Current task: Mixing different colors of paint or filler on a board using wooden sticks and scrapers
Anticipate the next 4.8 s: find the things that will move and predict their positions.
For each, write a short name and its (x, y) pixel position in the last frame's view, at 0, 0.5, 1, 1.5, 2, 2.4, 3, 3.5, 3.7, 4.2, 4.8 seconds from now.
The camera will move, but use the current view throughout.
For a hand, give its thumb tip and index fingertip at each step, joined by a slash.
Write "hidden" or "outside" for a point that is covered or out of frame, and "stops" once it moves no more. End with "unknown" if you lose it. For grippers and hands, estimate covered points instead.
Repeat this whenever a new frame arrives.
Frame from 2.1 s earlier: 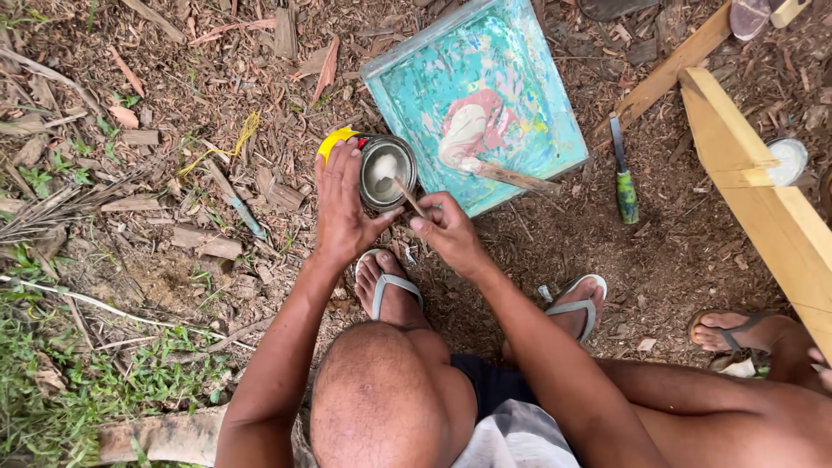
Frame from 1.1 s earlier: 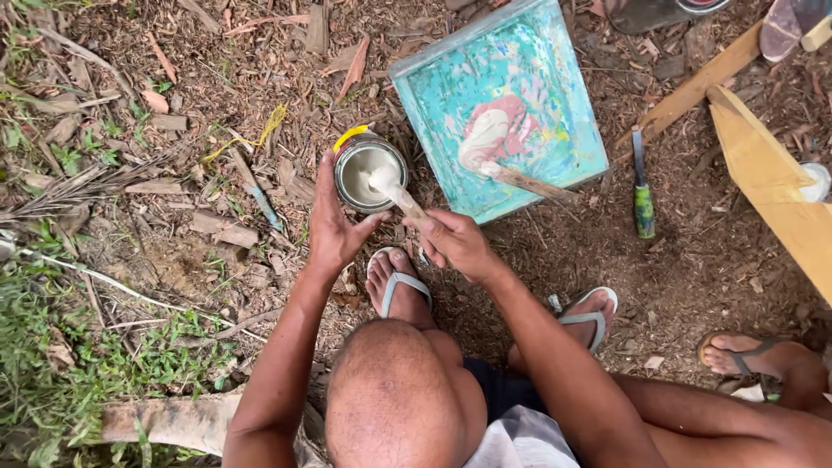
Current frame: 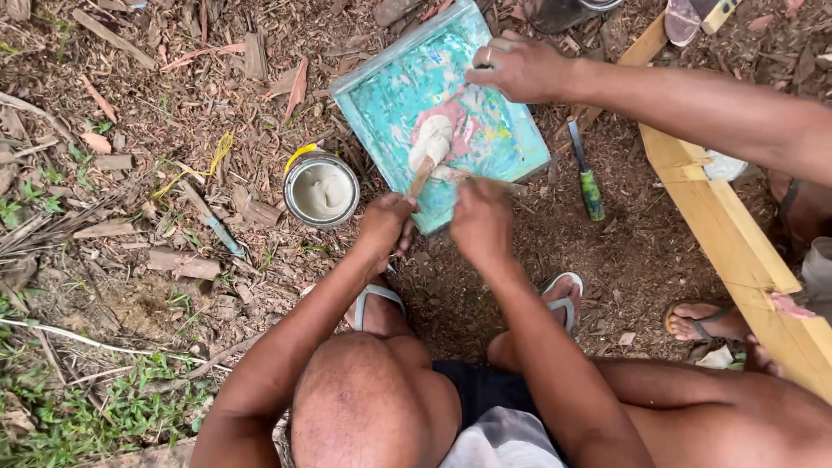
wooden scooping stick: (419, 185) (403, 192) (407, 190) (408, 191) (409, 201) (411, 195) (415, 199) (419, 210) (420, 205) (420, 211) (394, 224)
flat wooden mixing stick: (471, 179) (475, 180) (442, 177) (438, 188) (441, 193) (432, 190) (445, 188) (439, 205) (449, 196) (440, 213) (451, 197)
left hand: (411, 200)/(418, 210) (400, 206)/(406, 210) (402, 206)/(410, 218) (405, 207)/(414, 209) (406, 199)/(406, 212) (399, 223)/(397, 207) (404, 227)/(390, 224) (406, 227)/(404, 222) (406, 223)/(406, 217) (410, 227)/(410, 222) (388, 245)/(390, 239)
right hand: (459, 199)/(454, 195) (485, 199)/(486, 192) (464, 205)/(453, 185) (458, 237)/(452, 200) (463, 215)/(455, 184) (461, 222)/(452, 196) (467, 217)/(460, 193) (464, 224)/(457, 211) (473, 215)/(468, 203) (465, 228)/(459, 218) (469, 208)/(471, 203)

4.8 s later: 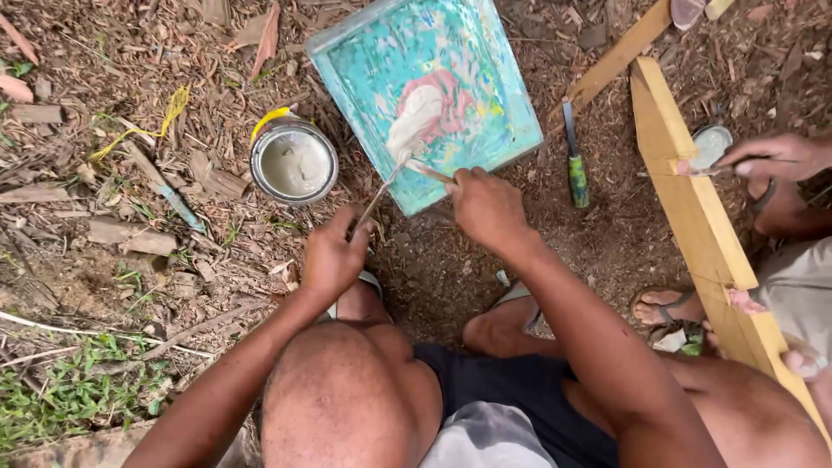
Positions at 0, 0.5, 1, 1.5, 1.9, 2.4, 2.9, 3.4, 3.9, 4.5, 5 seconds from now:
wooden scooping stick: (374, 202) (393, 215) (403, 198) (213, 181) (107, 144) (118, 189) (132, 180) (154, 202) (204, 205) (220, 186) (189, 207)
round metal tin lid: (711, 146) (711, 146) (711, 146) (711, 146) (711, 146) (711, 146) (711, 146) (711, 146) (711, 146) (711, 146) (726, 155)
left hand: (367, 225)/(369, 218) (378, 237)/(386, 232) (399, 208)/(407, 204) (266, 216)/(266, 208) (162, 160)/(172, 151) (190, 187)/(176, 185) (195, 176)/(181, 171) (204, 195)/(187, 182) (191, 186)/(182, 178) (205, 173)/(225, 175) (201, 190)/(204, 173)
right hand: (455, 188)/(457, 182) (451, 191)/(458, 184) (465, 212)/(442, 184) (472, 177)/(478, 164) (438, 191)/(429, 185) (510, 45)/outside (496, 78)/(490, 63) (576, 33)/(572, 19) (581, 180)/(568, 189) (697, 176)/(687, 177) (704, 166)/(691, 172)

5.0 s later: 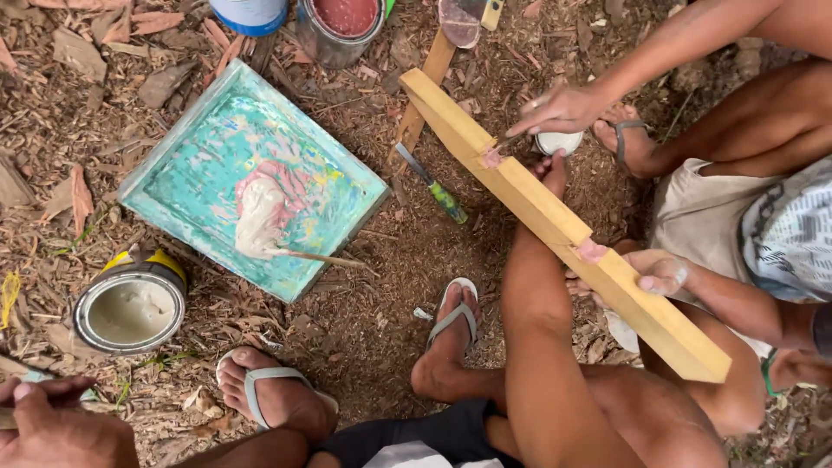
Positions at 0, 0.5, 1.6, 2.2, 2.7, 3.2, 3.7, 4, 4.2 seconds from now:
yellow tin of white filler: (131, 303) (131, 303) (131, 303) (102, 310) (83, 312) (1, 325) (49, 336) outside outside
wooden scooping stick: (10, 417) outside outside outside outside outside outside outside outside
round metal tin lid: (559, 139) (416, 253) (149, 288) (70, 335) (39, 334) outside (60, 336) (29, 287) outside
left hand: (21, 394)/(22, 374) (24, 357)/(4, 358) (25, 347)/(14, 331) (32, 344)/(22, 326) (8, 344)/outside (1, 350)/outside (20, 341)/(16, 319) outside outside
right hand: (557, 150)/(549, 158) (440, 265)/(444, 267) (212, 301)/(221, 304) (113, 366)/(103, 371) (66, 373)/(57, 375) outside outside/(15, 319) outside outside

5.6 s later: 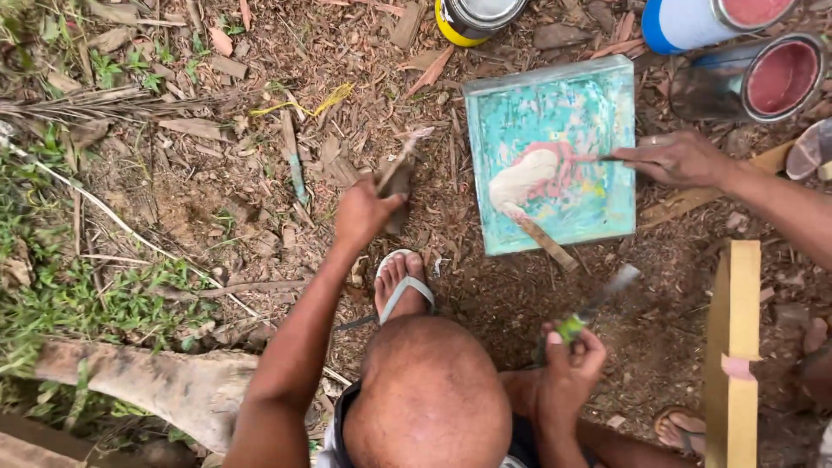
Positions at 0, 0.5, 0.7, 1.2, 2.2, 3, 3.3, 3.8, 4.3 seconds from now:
wooden scooping stick: (395, 166) (398, 216) (400, 218) (400, 210) (391, 201) (394, 206) (389, 200) (391, 202) (391, 195)
green-handled metal scraper: (578, 320) (460, 257) (444, 248) (430, 238) (420, 227) (414, 213) (418, 222) (420, 227) (416, 208)
left hand: (392, 193)/(375, 177) (391, 230)/(408, 248) (392, 232)/(410, 249) (396, 230)/(418, 241) (395, 221)/(412, 229) (403, 220)/(415, 232) (399, 216)/(410, 225) (400, 220)/(415, 226) (406, 220)/(416, 231)
right hand: (555, 337)/(576, 331) (471, 282)/(471, 249) (451, 269)/(454, 239) (457, 282)/(443, 252) (434, 267)/(422, 231) (427, 257)/(418, 225) (431, 260)/(420, 228) (434, 263)/(422, 235) (431, 253)/(426, 214)

